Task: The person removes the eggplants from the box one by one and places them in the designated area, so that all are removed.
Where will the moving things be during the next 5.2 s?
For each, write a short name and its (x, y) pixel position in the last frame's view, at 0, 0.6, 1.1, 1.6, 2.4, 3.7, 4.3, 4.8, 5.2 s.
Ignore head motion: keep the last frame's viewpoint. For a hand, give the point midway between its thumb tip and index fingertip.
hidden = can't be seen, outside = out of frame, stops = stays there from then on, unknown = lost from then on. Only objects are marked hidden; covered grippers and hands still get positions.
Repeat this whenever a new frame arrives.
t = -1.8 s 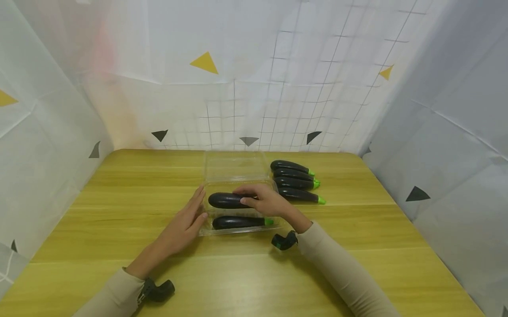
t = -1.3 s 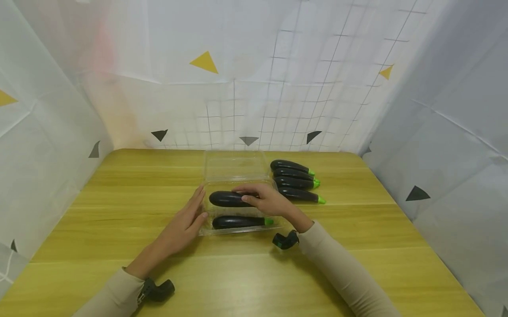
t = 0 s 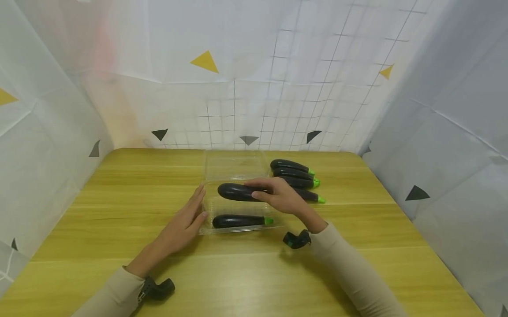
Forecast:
dark purple eggplant with green stem: (245, 192) (255, 192) (264, 190) (273, 189) (284, 189) (297, 192) (300, 193) (301, 196) (302, 202)
right hand: (253, 190) (263, 189) (272, 188) (280, 188) (292, 189) (305, 192) (308, 193) (311, 195) (308, 199)

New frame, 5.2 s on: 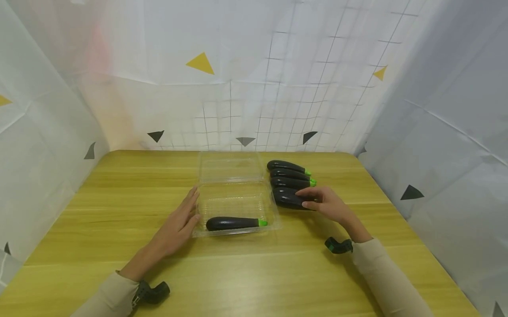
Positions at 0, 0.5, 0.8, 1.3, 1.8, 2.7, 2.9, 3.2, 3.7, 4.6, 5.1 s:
right hand: (305, 199) (305, 203) (305, 204) (306, 205) (307, 198) (290, 182) (285, 181) (278, 181) (265, 186) (250, 202) (248, 207)

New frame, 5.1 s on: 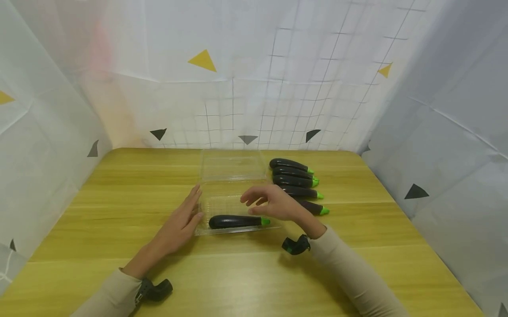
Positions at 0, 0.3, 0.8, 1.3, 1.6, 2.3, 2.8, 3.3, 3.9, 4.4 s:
dark purple eggplant with green stem: (237, 222) (237, 222) (237, 222) (237, 222) (236, 220) (236, 215) (236, 212) (237, 208) (238, 206) (242, 202)
right hand: (250, 206) (248, 210) (246, 217) (246, 219) (245, 217) (244, 213) (244, 211) (246, 206) (248, 204) (253, 201)

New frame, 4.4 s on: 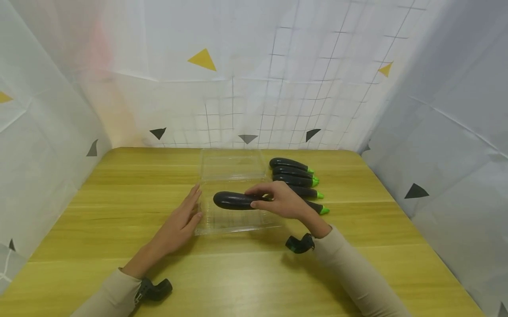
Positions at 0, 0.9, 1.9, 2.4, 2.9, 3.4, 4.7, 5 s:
dark purple eggplant with green stem: (242, 202) (254, 199) (277, 198) (287, 201) (295, 203) (300, 204) (306, 212) (305, 215)
right hand: (253, 201) (265, 198) (289, 198) (299, 200) (307, 202) (311, 204) (315, 211) (314, 214)

